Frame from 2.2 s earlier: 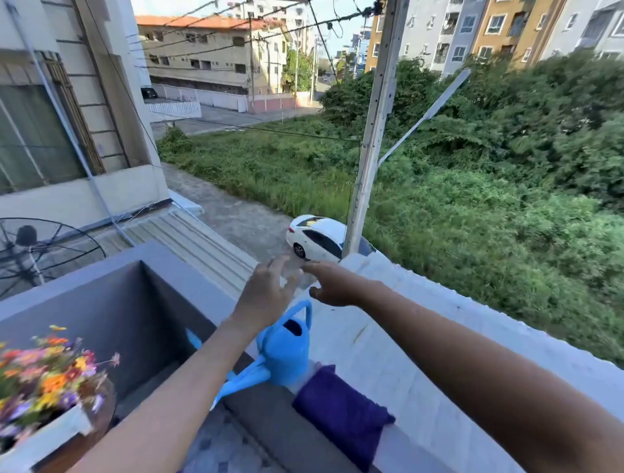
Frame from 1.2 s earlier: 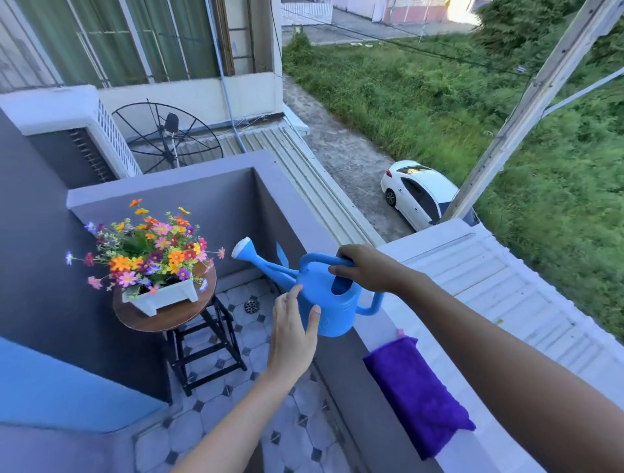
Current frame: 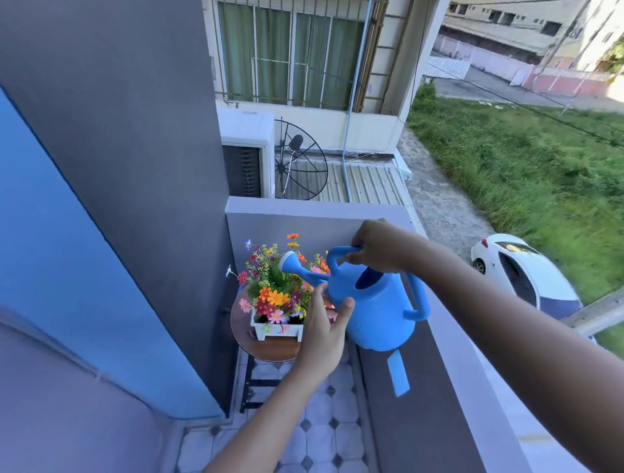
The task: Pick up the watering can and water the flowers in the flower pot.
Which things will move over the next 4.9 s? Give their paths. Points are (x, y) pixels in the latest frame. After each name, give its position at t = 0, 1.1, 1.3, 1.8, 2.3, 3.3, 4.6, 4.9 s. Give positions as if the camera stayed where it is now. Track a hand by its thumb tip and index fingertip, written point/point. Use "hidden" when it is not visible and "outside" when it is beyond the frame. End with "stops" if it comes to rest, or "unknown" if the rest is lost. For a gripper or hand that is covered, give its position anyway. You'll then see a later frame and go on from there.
blue watering can: (373, 307) (438, 339) (429, 333) (405, 296) (361, 279) (330, 309) (385, 307) (369, 301)
left hand: (352, 298)/(334, 282) (415, 330)/(389, 310) (407, 320)/(384, 303) (383, 282)/(366, 271) (340, 265)/(325, 255) (306, 300)/(292, 287) (362, 295)/(347, 279) (353, 286)/(337, 268)
right hand: (346, 254)/(368, 261) (402, 280)/(420, 283) (398, 274)/(418, 278) (379, 246)/(401, 249) (341, 228)/(363, 230) (304, 255)/(329, 260) (363, 254)/(386, 255) (360, 250)/(384, 255)

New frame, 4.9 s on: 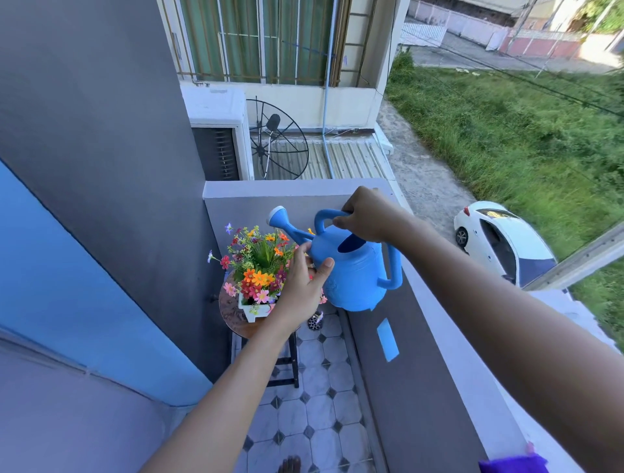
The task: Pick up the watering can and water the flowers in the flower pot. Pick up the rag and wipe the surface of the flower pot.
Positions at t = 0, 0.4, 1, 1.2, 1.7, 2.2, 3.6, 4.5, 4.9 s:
blue watering can: (351, 270) (374, 281) (493, 361) (498, 375) (497, 374) (495, 373) (503, 377) stops
purple rag: (513, 465) (513, 465) (513, 465) (513, 465) (513, 465) (513, 465) outside outside (450, 406)
left hand: (333, 257)/(318, 241) (374, 277)/(357, 252) (498, 358)/(482, 328) (499, 369)/(490, 342) (495, 364)/(495, 340) (495, 361)/(497, 338) outside (508, 417)/(523, 413) (396, 347)/(402, 343)
right hand: (339, 221)/(362, 223) (390, 244)/(411, 262) (532, 343)/(540, 366) (538, 360)/(549, 384) (546, 368)/(551, 389) (548, 375)/(540, 372) outside outside (426, 391)/(433, 386)

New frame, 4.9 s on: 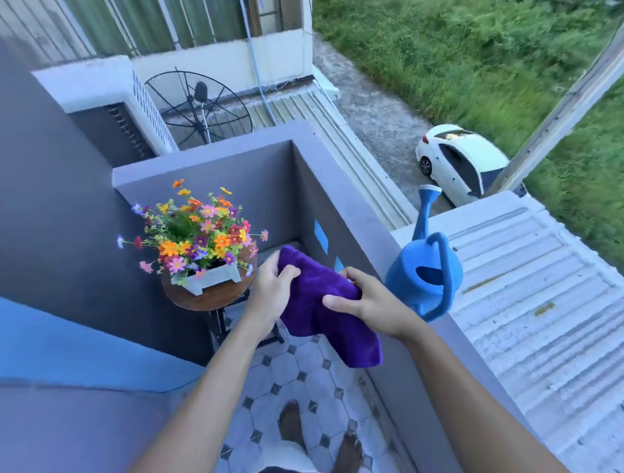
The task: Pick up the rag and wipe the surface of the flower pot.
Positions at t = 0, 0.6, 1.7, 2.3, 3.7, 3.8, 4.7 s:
purple rag: (322, 304) (275, 283) (283, 267) (279, 260) (239, 176) (252, 161) (253, 180)
white flower pot with colorful flowers: (198, 247) (209, 250) (203, 262) (184, 254) (174, 166) (180, 166) (190, 149)
left hand: (296, 271)/(302, 267) (216, 269)/(229, 281) (236, 275)/(230, 281) (205, 262)/(207, 263) (168, 202)/(171, 193) (170, 202)/(173, 194) (173, 185)/(180, 174)
right hand: (323, 301)/(334, 296) (280, 264)/(279, 271) (283, 254)/(282, 258) (279, 247)/(279, 251) (231, 170)/(230, 170) (247, 155)/(246, 156) (231, 182)/(236, 182)

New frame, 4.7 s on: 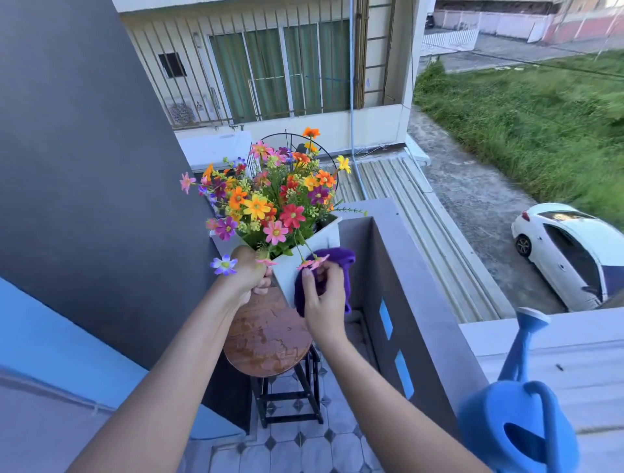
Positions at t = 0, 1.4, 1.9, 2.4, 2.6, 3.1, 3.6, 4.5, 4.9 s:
purple rag: (327, 275) (326, 273) (349, 248) (346, 252) (355, 265) (374, 282) (376, 296) (339, 309) (323, 290)
white flower pot with colorful flowers: (278, 219) (287, 216) (284, 214) (283, 211) (287, 210) (303, 219) (302, 226) (307, 214) (297, 202)
left hand: (253, 268)/(261, 263) (264, 265)/(271, 259) (261, 265)/(268, 261) (258, 259)/(261, 254) (253, 260)/(255, 255) (258, 252)/(256, 253) (252, 258)/(252, 257) (324, 241)/(324, 277) (299, 243)/(312, 257)
right hand: (305, 274)/(310, 274) (306, 268)/(310, 268) (342, 245)/(343, 243) (349, 242)/(350, 240) (371, 225)/(366, 228) (355, 224)/(357, 232) (345, 243)/(352, 248) (345, 246)/(359, 256) (327, 232)/(336, 238)

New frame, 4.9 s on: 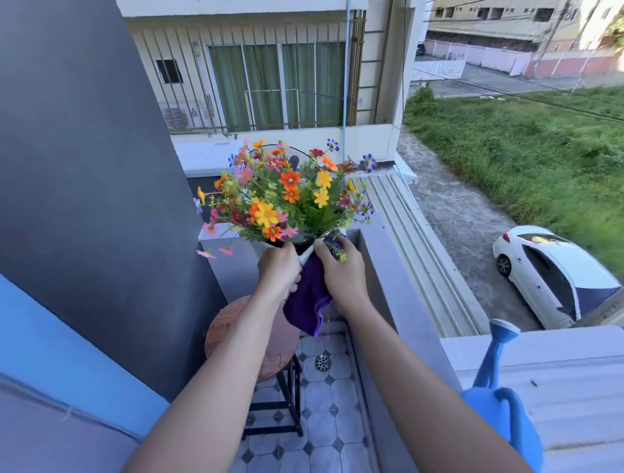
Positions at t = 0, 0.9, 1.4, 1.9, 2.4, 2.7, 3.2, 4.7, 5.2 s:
purple rag: (309, 295) (322, 254) (327, 258) (292, 275) (310, 245) (306, 259) (291, 270) (278, 281) (334, 266)
white flower pot with colorful flowers: (288, 210) (281, 197) (278, 194) (272, 187) (265, 184) (266, 190) (272, 186) (275, 187) (260, 199)
left hand: (288, 249)/(300, 263) (272, 239)/(275, 245) (268, 237)/(270, 243) (255, 234)/(254, 236) (254, 231)/(253, 235) (255, 236)/(252, 239) (260, 232)/(258, 235) (252, 236)/(244, 234) (235, 240)/(222, 239)
right hand: (315, 240)/(323, 246) (320, 248)/(331, 239) (332, 229)/(337, 221) (276, 264)/(274, 249) (288, 247)/(290, 234) (315, 241)/(318, 232) (288, 256)/(287, 244) (290, 266)/(287, 252) (340, 230)/(340, 212)

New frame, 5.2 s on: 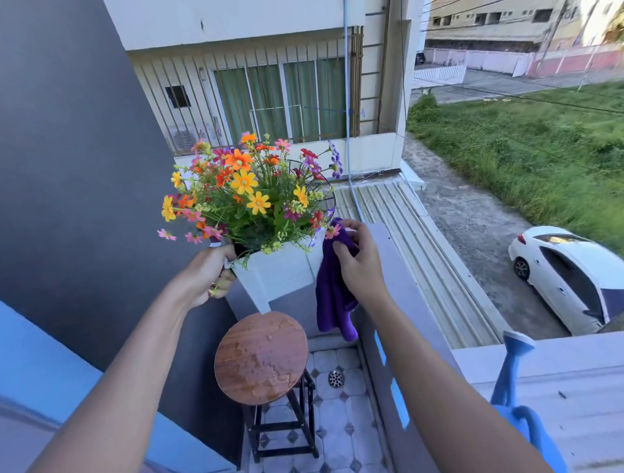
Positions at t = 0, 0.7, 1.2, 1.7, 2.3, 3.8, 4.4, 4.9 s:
purple rag: (335, 283) (357, 290) (354, 293) (355, 294) (343, 295) (325, 269) (331, 274) (301, 286)
white flower pot with colorful flowers: (258, 219) (277, 229) (275, 231) (291, 219) (298, 208) (277, 219) (285, 213) (284, 206)
left hand: (235, 262)/(222, 261) (237, 264)/(223, 259) (238, 251)/(226, 254) (212, 257)/(215, 265) (286, 246)/(297, 264) (261, 249)/(266, 254) (265, 244)/(269, 252) (268, 235)/(271, 247)
right hand: (340, 246)/(338, 228) (338, 243)/(331, 225) (335, 251)/(328, 239) (338, 249)/(342, 243) (331, 247)/(335, 231) (328, 242)/(331, 237) (353, 231)/(355, 225) (308, 253)/(308, 249)

